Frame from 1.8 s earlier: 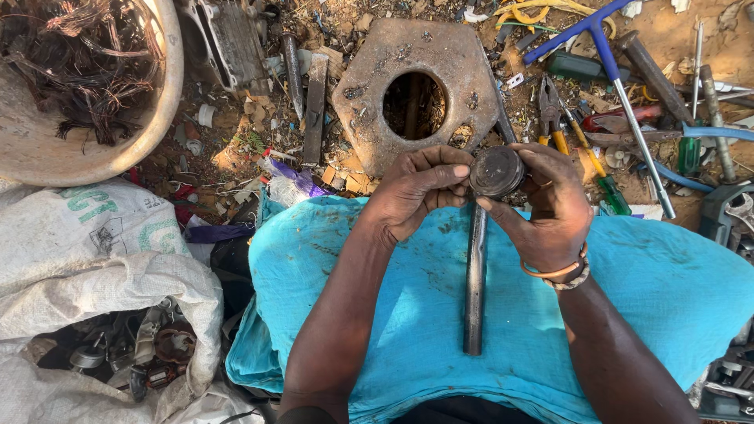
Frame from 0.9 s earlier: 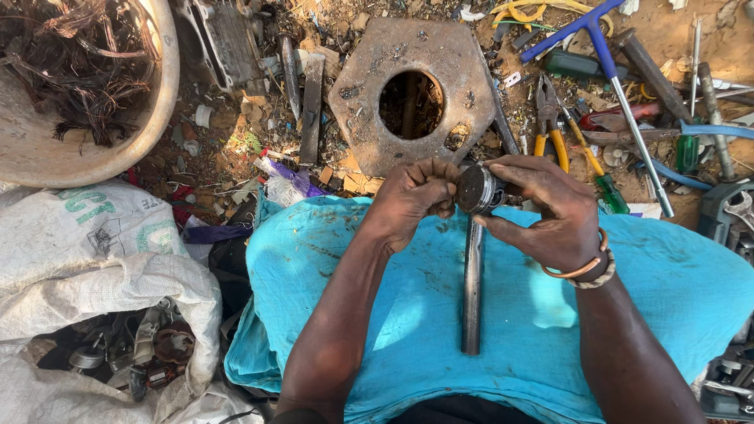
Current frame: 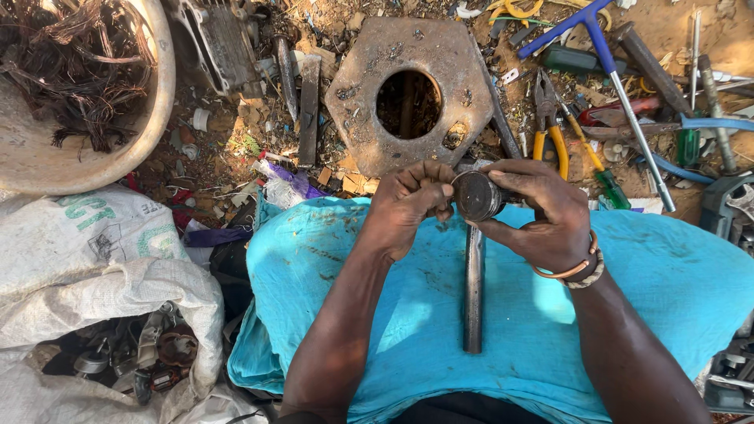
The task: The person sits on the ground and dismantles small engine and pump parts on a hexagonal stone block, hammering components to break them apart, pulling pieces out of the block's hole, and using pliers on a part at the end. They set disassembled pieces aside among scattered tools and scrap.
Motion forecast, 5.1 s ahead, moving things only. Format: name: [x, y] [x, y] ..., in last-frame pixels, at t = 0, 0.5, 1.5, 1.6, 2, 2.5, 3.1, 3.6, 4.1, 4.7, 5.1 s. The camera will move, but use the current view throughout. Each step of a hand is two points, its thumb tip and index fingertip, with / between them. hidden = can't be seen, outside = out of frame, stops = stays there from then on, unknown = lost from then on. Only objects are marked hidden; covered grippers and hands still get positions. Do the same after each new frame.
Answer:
small metal piston: [478, 196] [483, 198] [411, 152] [388, 148] [397, 142] [422, 149] [431, 166] [436, 160] [431, 154] [440, 161] [432, 162]
green-handled screwdriver with yellow shaft: [593, 157] [593, 157] [593, 157] [591, 156] [587, 156] [587, 164] [561, 214] [529, 202] [521, 204] [537, 201] [545, 196]
left hand: [449, 191]/[452, 183] [452, 197]/[453, 190] [405, 164]/[405, 127] [379, 155]/[384, 123] [369, 137]/[398, 113] [394, 131]/[433, 113] [410, 144]/[447, 130] [428, 149]/[442, 131] [438, 170]/[440, 128] [461, 190]/[447, 135] [463, 176]/[450, 138]
right hand: [474, 222]/[497, 176] [483, 232]/[489, 173] [516, 170]/[507, 141] [568, 123]/[559, 119] [563, 136]/[578, 119] [566, 147]/[559, 123] [514, 204]/[495, 172] [495, 187]/[481, 158] [479, 193]/[476, 163] [494, 185]/[494, 162] [494, 193]/[486, 163]

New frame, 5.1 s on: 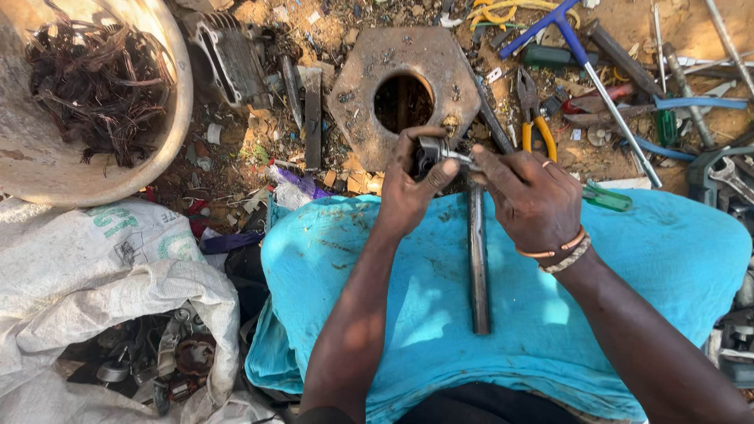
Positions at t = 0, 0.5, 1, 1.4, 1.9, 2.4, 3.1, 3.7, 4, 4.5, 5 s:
small metal piston: [429, 157] [438, 163] [431, 164] [436, 167] [438, 176] [446, 163] [444, 177] [440, 160] [449, 184] [441, 170] [369, 159]
green-handled screwdriver with yellow shaft: [536, 178] [532, 191] [526, 184] [507, 197] [533, 186] [552, 177] [558, 188] [567, 182] [608, 238] [520, 260] [616, 151]
left hand: [458, 165]/[444, 134] [464, 178]/[450, 146] [458, 166]/[443, 145] [464, 175]/[449, 147] [467, 185]/[454, 161] [469, 179]/[455, 142] [463, 194]/[461, 165] [459, 174]/[457, 142] [463, 207]/[475, 165] [461, 191]/[460, 148] [362, 134]/[365, 130]
right hand: [488, 180]/[478, 151] [487, 176]/[482, 156] [486, 183]/[468, 154] [480, 183]/[468, 154] [489, 190]/[470, 161] [497, 178]/[480, 155] [510, 190]/[482, 169] [508, 184]/[485, 158] [539, 214]/[492, 187] [484, 205]/[470, 178] [570, 143]/[563, 122]

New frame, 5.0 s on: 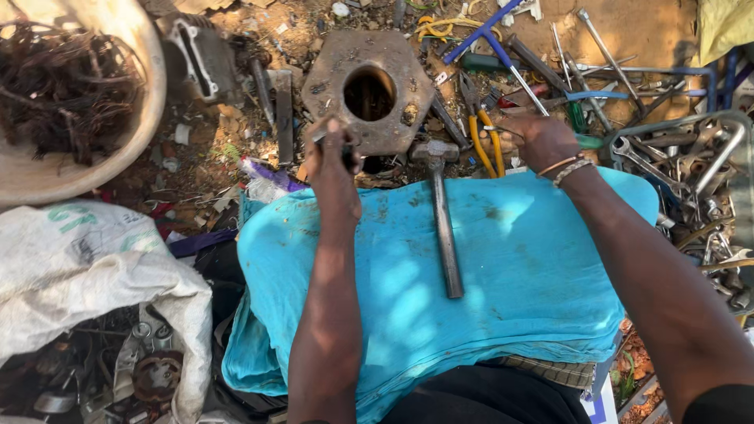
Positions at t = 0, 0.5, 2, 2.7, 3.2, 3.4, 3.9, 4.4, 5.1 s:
small metal piston: [339, 151] [249, 146] [163, 257] [316, 150] [312, 150] [345, 145] [378, 140] [375, 147] [384, 148]
yellow-handled pliers: [479, 121] [479, 121] [479, 121] [479, 121] [479, 121] [479, 121] [480, 117] [472, 125] [439, 190]
left hand: [332, 126]/[334, 125] [244, 135]/[237, 126] [143, 265]/[145, 210] [287, 144]/[305, 143] [282, 144]/[307, 140] [321, 138]/[342, 131] [365, 139]/[378, 116] [350, 140]/[382, 130] [379, 133]/[386, 131]
right hand: [508, 137]/[500, 121] [363, 140]/[358, 120] [259, 292]/[243, 266] [560, 107]/[570, 79] [475, 160]/[486, 128] [458, 146]/[466, 103] [476, 124]/[482, 112] [479, 144]/[464, 136] [442, 205]/[423, 205]

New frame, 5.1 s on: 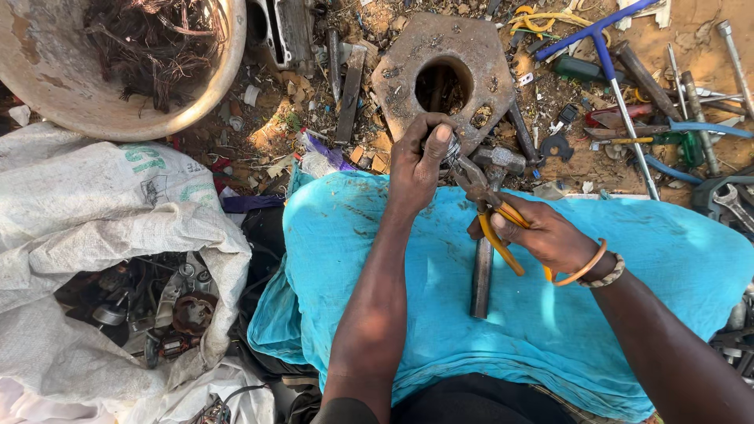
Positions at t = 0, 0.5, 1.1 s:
yellow-handled pliers: [495, 210] [503, 197] [510, 197]
right hand: [493, 219]/[473, 212] [506, 218]/[509, 191] [520, 211]/[504, 200]

